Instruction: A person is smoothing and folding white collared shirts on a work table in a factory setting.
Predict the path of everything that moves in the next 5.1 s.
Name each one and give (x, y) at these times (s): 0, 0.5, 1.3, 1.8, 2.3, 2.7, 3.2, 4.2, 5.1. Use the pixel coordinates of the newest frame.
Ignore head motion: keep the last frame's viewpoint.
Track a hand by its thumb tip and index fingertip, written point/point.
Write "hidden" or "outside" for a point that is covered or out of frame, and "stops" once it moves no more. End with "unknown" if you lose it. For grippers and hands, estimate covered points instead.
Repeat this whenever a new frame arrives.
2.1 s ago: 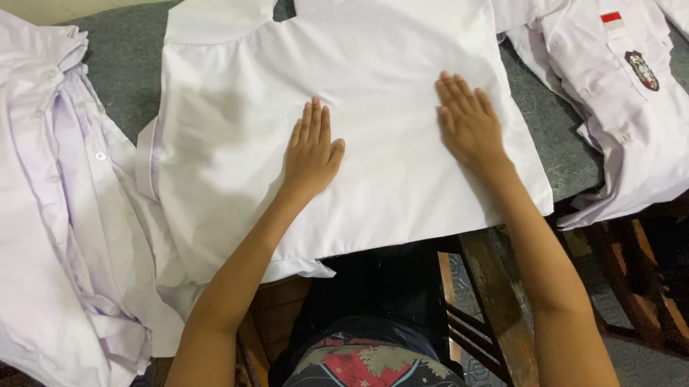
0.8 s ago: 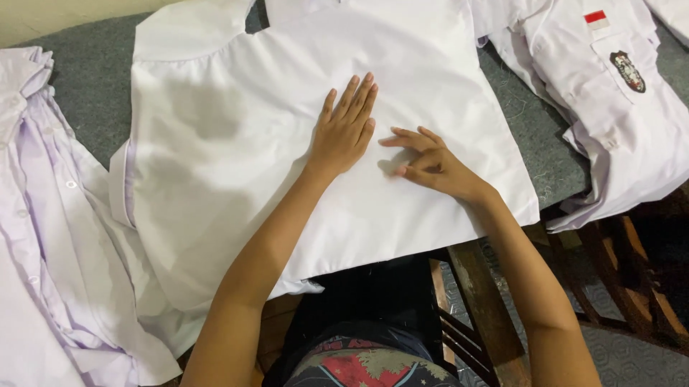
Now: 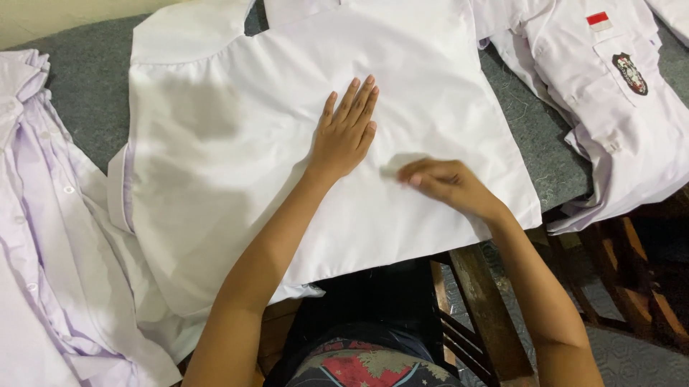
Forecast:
left hand: (372, 124)/(378, 90) (373, 124)/(379, 90) (400, 115)/(407, 77) (394, 97)/(393, 56) (344, 58)/(339, 23) (345, 60)/(338, 22) (346, 58)/(338, 19) (349, 51)/(347, 13) (272, 86)/(259, 48)
right hand: (409, 183)/(402, 190) (415, 264)/(433, 273) (435, 120)/(435, 89) (428, 100)/(432, 63) (361, 55)/(350, 22) (422, 17)/outside outside (381, 18)/(370, 3) (409, 40)/(407, 5)

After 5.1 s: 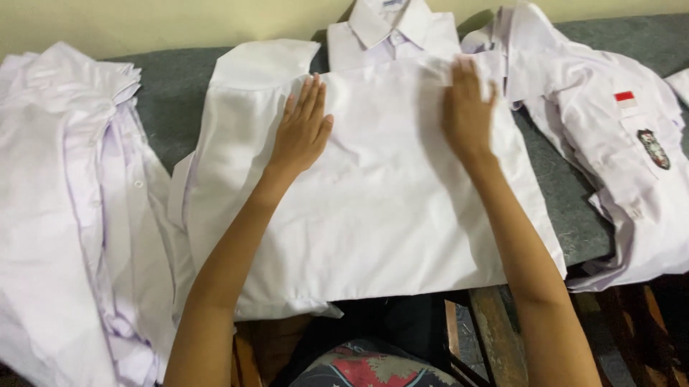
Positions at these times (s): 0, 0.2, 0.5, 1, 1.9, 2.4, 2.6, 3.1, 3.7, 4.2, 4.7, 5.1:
left hand: (329, 117)/(324, 84) (281, 120)/(269, 90) (220, 114)/(214, 95) (238, 121)/(228, 98) (310, 117)/(298, 87) (363, 116)/(356, 86) (363, 116)/(355, 86) (303, 183)/(293, 153) (278, 213)/(270, 185) (342, 229)/(338, 197) (410, 250)/(409, 217) (413, 266)/(424, 237)
right hand: (452, 92)/(453, 63) (314, 133)/(307, 110) (225, 134)/(214, 105) (273, 118)/(274, 94) (363, 115)/(356, 80) (430, 84)/(432, 59) (474, 77)/(467, 66) (330, 217)/(323, 197) (399, 217)/(392, 193) (470, 216)/(471, 197) (489, 218)/(486, 192) (439, 232)/(442, 205)

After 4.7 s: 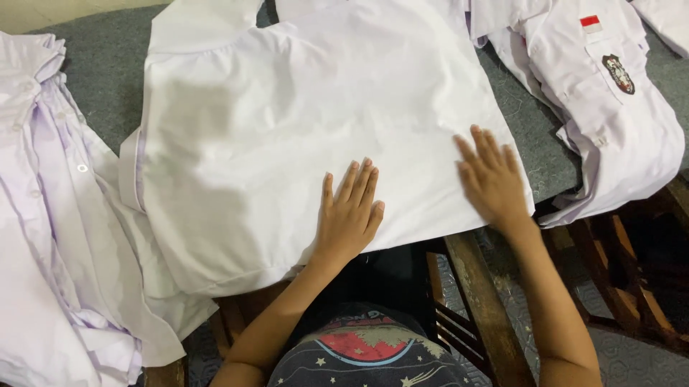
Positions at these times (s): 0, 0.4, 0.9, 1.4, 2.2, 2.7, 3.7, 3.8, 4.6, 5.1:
white short-sleeved collared shirt: (321, 144) (321, 144) (321, 144) (321, 144) (320, 137) (321, 123) (320, 114) (321, 114) (318, 110) (324, 109)
left hand: (381, 204)/(377, 170) (384, 219)/(393, 189) (202, 256)/(215, 234) (175, 297)/(191, 254) (168, 263)/(180, 255) (146, 229)/(144, 257) (161, 191)/(163, 224) (166, 191)/(149, 191) (159, 194)/(154, 196) (157, 193)/(153, 199)
right hand: (458, 162)/(454, 137) (411, 184)/(411, 156) (360, 230)/(345, 195) (374, 267)/(344, 221) (384, 248)/(349, 234) (505, 170)/(501, 156) (481, 107)/(502, 103) (480, 107)/(505, 100) (260, 172)/(248, 154) (271, 103)/(270, 101)

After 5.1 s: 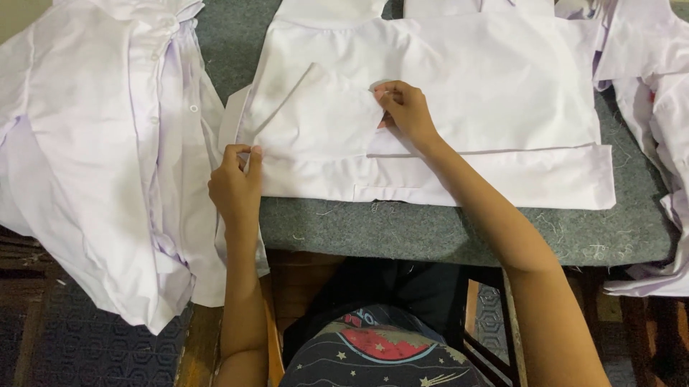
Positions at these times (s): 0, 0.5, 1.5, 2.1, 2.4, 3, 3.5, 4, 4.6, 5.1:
left hand: (254, 151)/(248, 155) (238, 165)/(227, 155) (319, 175)/(314, 146) (354, 193)/(366, 170) (362, 194)/(372, 171) (362, 193)/(370, 173) (409, 198)/(413, 169) stops
right hand: (376, 94)/(374, 93) (319, 201)/(303, 186) (351, 200)/(344, 173) (383, 197)/(383, 189) (379, 192)/(381, 192) (388, 212)/(397, 227) (445, 203)/(446, 171) (543, 172)/(570, 157) (592, 189)/(633, 181) (610, 206)/(632, 198)

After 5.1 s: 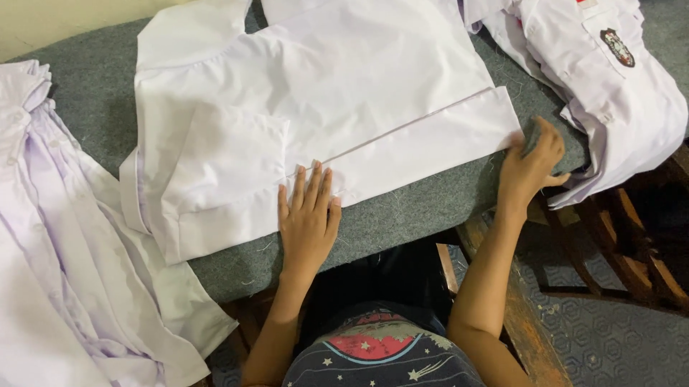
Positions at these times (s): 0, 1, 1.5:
left hand: (339, 199)/(329, 169) (169, 257)/(152, 252) (167, 248)/(173, 267)
right hand: (519, 135)/(534, 121) (520, 148)/(523, 160) (527, 123)/(535, 140)

